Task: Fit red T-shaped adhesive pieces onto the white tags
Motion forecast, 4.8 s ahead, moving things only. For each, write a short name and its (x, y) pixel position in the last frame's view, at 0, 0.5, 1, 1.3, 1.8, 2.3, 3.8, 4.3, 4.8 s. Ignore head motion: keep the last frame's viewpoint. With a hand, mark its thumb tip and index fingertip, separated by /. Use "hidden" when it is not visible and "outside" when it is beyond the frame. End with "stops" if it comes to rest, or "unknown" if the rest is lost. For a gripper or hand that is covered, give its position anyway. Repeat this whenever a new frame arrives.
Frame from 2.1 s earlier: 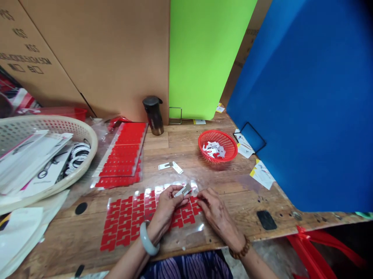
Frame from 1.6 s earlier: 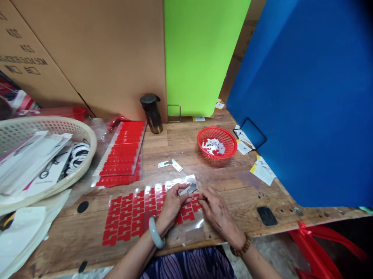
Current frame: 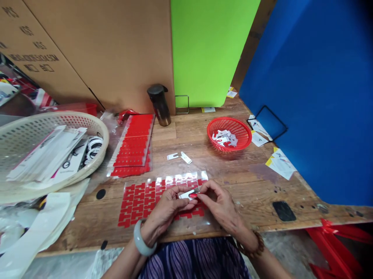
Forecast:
left hand: (194, 202)/(190, 190) (194, 203)/(191, 190) (196, 202)/(192, 190) (196, 198)/(193, 191) (194, 195)/(190, 188) (194, 199)/(188, 192) (187, 189)/(185, 183) (188, 193)/(189, 188) (183, 182)/(184, 181)
right hand: (200, 194)/(202, 195) (200, 195)/(200, 197) (201, 195)/(201, 197) (200, 194)/(200, 197) (200, 195)/(198, 200) (200, 193)/(197, 195) (210, 171)/(212, 174) (188, 162)/(188, 161) (187, 168)/(193, 170)

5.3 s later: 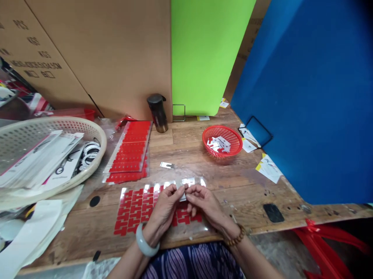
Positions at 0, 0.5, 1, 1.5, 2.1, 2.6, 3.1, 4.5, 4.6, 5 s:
white notched tag: (184, 195) (183, 189) (179, 181) (177, 180) (176, 179) (181, 194) stops
red T-shaped adhesive piece: hidden (200, 187) (197, 185) (193, 183) (193, 186) (189, 193) (187, 196) stops
left hand: (186, 187)/(184, 192) (185, 189)/(184, 190) (182, 181)/(179, 180) (181, 182)/(179, 178) (180, 182)/(178, 177) (185, 201)/(185, 189) stops
right hand: (188, 194)/(188, 194) (202, 188)/(200, 191) (196, 182)/(193, 184) (195, 183)/(192, 186) (196, 188)/(197, 192) (195, 191)/(196, 193) (194, 194)/(194, 197) stops

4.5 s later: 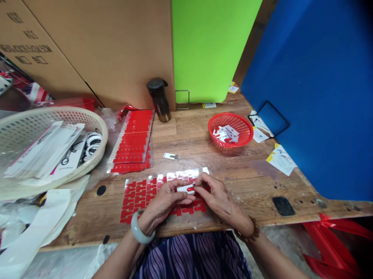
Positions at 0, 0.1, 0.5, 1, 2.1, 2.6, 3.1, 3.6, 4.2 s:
white notched tag: (170, 156) (170, 156) (170, 156) (170, 156) (170, 156) (170, 156) (170, 156) (171, 157) (182, 184)
left hand: (191, 195)/(192, 183) (192, 194)/(192, 183) (191, 193)/(191, 183) (192, 189)/(189, 183) (191, 193)/(189, 185) (191, 192)/(190, 184) (189, 189)/(185, 183) (191, 191)/(187, 184) (183, 180)/(180, 179)
right hand: (199, 187)/(198, 190) (199, 187)/(198, 190) (197, 188)/(197, 189) (200, 188)/(198, 191) (198, 186)/(196, 189) (194, 183)/(194, 187) (218, 151)/(217, 149) (177, 161)/(175, 159) (186, 185)/(186, 180)

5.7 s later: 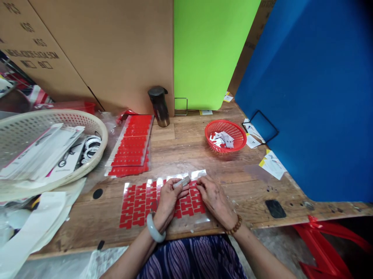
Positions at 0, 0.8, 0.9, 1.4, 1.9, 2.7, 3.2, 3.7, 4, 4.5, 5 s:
white notched tag: (182, 182) (183, 181) (182, 182) (183, 186) (185, 190) stops
red T-shaped adhesive piece: (198, 184) (196, 185) (194, 187) (196, 189) (190, 191) stops
left hand: (184, 184)/(181, 180) (185, 183)/(181, 179) (185, 183)/(181, 179) (185, 189)/(183, 182) (189, 197)/(187, 185) (190, 198)/(190, 185) (190, 197)/(190, 185) (191, 196)/(189, 185) (192, 193)/(189, 186) (190, 193)/(187, 186) (190, 196)/(187, 189)
right hand: (201, 184)/(197, 187) (201, 187)/(198, 191) (200, 189)/(198, 194) (201, 188)/(203, 189) (197, 191)/(198, 192) (197, 191)/(198, 193) (197, 191)/(198, 193) (197, 190)/(198, 193) (196, 191)/(196, 193) (197, 193)/(196, 196) (197, 190)/(196, 193)

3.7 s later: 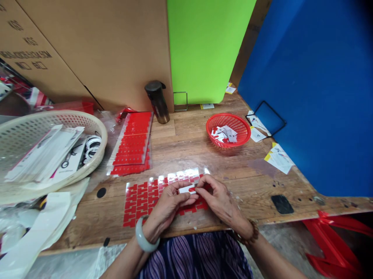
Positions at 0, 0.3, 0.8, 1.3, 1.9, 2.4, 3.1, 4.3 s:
white notched tag: (187, 188) (186, 188) (186, 188) (186, 190) (185, 190) (185, 191) (186, 192) (194, 237)
red T-shaped adhesive piece: (192, 189) (191, 189) (191, 189) (192, 191) (192, 191) (192, 192) (193, 193) (204, 236)
left hand: (193, 194)/(191, 183) (193, 191)/(191, 183) (192, 191)/(189, 184) (192, 194)/(189, 186) (193, 193)/(188, 186) (191, 194)/(188, 186) (192, 195)/(188, 187) (207, 250)/(197, 220)
right hand: (199, 188)/(200, 190) (198, 189)/(199, 191) (199, 190)/(199, 194) (199, 188)/(198, 191) (200, 188)/(198, 190) (200, 188)/(197, 189) (200, 189)/(199, 191) (207, 248)/(203, 236)

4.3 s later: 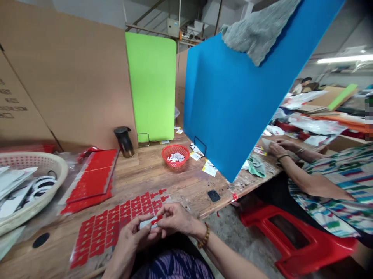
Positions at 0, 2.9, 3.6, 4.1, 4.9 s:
clear sheet of red adhesive pieces: (124, 225) (133, 214) (141, 208) stops
left hand: (156, 222)/(153, 216) (89, 231)/(92, 220) (128, 218)/(129, 203) (129, 217)/(130, 201) (130, 217)/(131, 201)
right hand: (157, 226)/(156, 221) (175, 198)/(175, 191) (175, 199)/(175, 191) (176, 198)/(177, 187) (174, 198)/(173, 190)

